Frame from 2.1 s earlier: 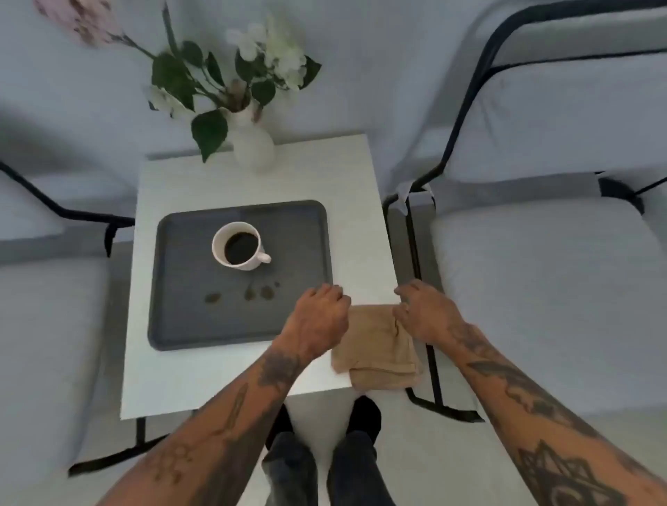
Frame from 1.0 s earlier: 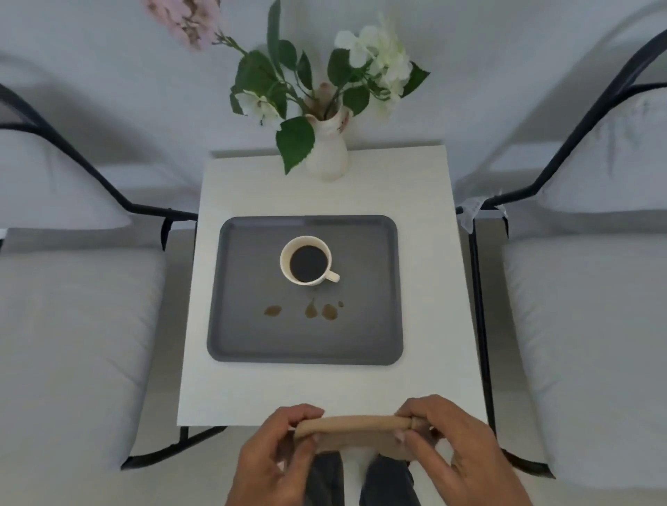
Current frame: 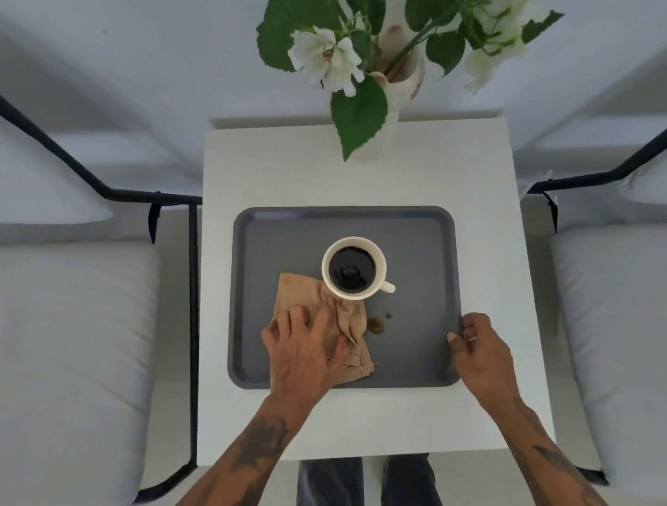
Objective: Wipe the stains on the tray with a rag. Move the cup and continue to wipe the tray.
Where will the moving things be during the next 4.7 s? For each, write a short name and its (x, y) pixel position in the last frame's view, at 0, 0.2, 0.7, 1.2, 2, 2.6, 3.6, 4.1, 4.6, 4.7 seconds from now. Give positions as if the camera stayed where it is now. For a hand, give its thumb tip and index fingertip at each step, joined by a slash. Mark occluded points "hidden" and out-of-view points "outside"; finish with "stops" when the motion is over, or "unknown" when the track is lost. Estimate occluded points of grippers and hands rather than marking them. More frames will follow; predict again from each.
brown rag: (321, 329) (356, 335) (411, 331) (307, 338) (396, 327) (421, 362) (476, 410) stops
white cup of coffee: (353, 268) (353, 268) (353, 268) (353, 268) (353, 268) (353, 268) (353, 268) (368, 257) (293, 233) (277, 232)
left hand: (343, 337)/(318, 317) (379, 338)/(357, 321) (428, 329)/(407, 322) (306, 337)/(286, 327) (422, 330)/(399, 320) (468, 374)/(447, 357) (374, 347)/(367, 329) (359, 290)/(347, 236) (285, 264)/(279, 208) (269, 264)/(264, 207)
right hand: (451, 334)/(460, 326) (452, 332)/(462, 329) (460, 336)/(461, 331) (454, 332)/(463, 330) (459, 338)/(461, 330) (469, 341)/(462, 323) (523, 389)/(527, 360) (407, 254)/(391, 244) (333, 228)/(324, 228) (316, 227)/(312, 233)

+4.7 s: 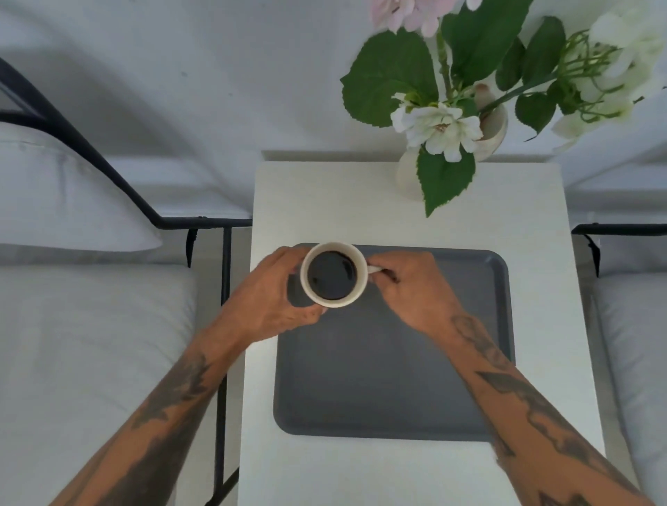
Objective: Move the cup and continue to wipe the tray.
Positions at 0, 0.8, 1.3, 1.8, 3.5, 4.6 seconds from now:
brown rag: (500, 455) (500, 455) (545, 474) (462, 333) hidden (350, 275)
white cup of coffee: (335, 274) (314, 275) (314, 275) (314, 275) hidden (417, 366)
left hand: (327, 309)/(323, 249) (295, 340)/(278, 310) outside/(527, 451) (295, 410)/(267, 381) unknown
right hand: (374, 271)/(369, 276) (499, 353)/(494, 335) (579, 499)/(588, 499) (472, 349)/(485, 323) unknown

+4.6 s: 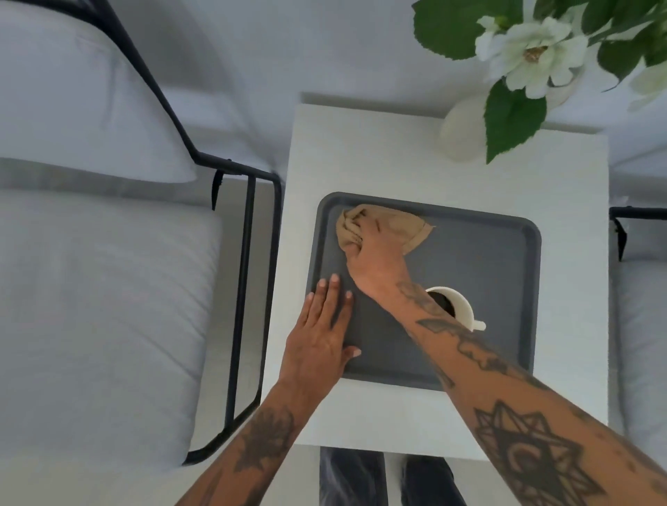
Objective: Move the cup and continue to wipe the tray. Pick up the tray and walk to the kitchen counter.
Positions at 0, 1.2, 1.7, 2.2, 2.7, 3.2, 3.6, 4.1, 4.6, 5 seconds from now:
brown rag: (384, 230) (614, 348) (602, 352) stops
white cup of coffee: (450, 311) (450, 311) (450, 311) (443, 313) (442, 290) (428, 287) (428, 287) (440, 290) outside hidden
gray tray: (424, 293) (424, 293) (424, 293) (424, 293) (424, 293) (424, 293) (423, 296) (436, 306) outside hidden
left hand: (357, 354)/(343, 293) (610, 351)/(589, 326) (430, 366)/(425, 285) (429, 349)/(428, 283) (429, 326)/(423, 259) (359, 318)/(337, 274) (361, 322)/(341, 269) (360, 340)/(335, 272) outside/(286, 287) unknown
right hand: (353, 241)/(357, 218) (626, 357)/(609, 344) (476, 353)/(478, 298) (458, 344)/(466, 289) (466, 325)/(479, 265) (512, 326)/(527, 299) (507, 327)/(521, 294) (541, 335)/(554, 293) outside unknown

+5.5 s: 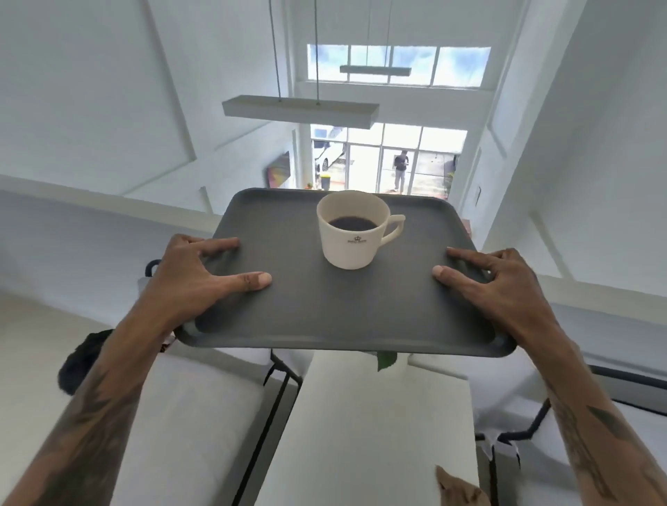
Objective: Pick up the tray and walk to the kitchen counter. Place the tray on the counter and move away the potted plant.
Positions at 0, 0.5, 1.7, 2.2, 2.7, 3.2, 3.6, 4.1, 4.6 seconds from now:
white cup of coffee: (353, 230) (194, 300) hidden hidden hidden hidden hidden hidden hidden
gray tray: (346, 265) (209, 347) hidden hidden hidden hidden hidden hidden hidden
left hand: (268, 276)/(243, 237) (47, 441)/outside unknown
right hand: (439, 267)/(448, 245) (317, 303)/(316, 274) unknown

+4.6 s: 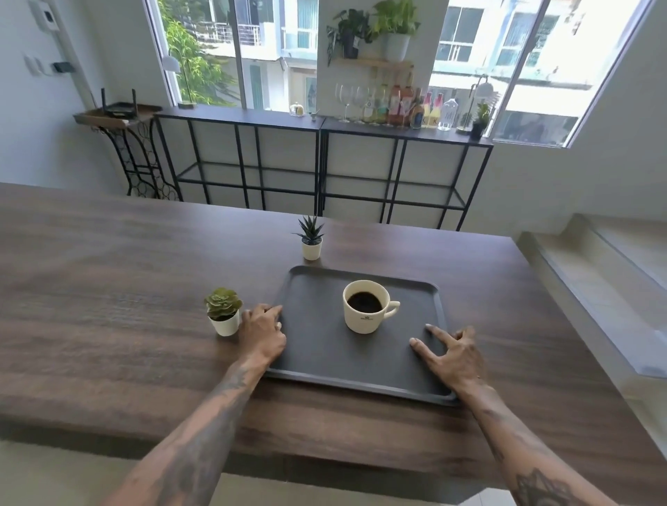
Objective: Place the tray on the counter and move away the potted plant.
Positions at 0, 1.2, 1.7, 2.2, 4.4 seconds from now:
round-leaved succulent in white pot: (224, 312) (229, 305) (210, 303) (333, 207) (561, 344)
spiky dark plant in white pot: (311, 240) (311, 235) (414, 188) (621, 257) (605, 395)
left hand: (273, 326)/(281, 310) (247, 316)/(226, 300) (233, 316)/(215, 303) (350, 230)/(335, 212) (265, 281)/(255, 259)
right hand: (413, 340)/(429, 327) (299, 241)/(323, 234) (395, 196)/(408, 187) (593, 265)/(605, 250) (439, 300)/(459, 275)

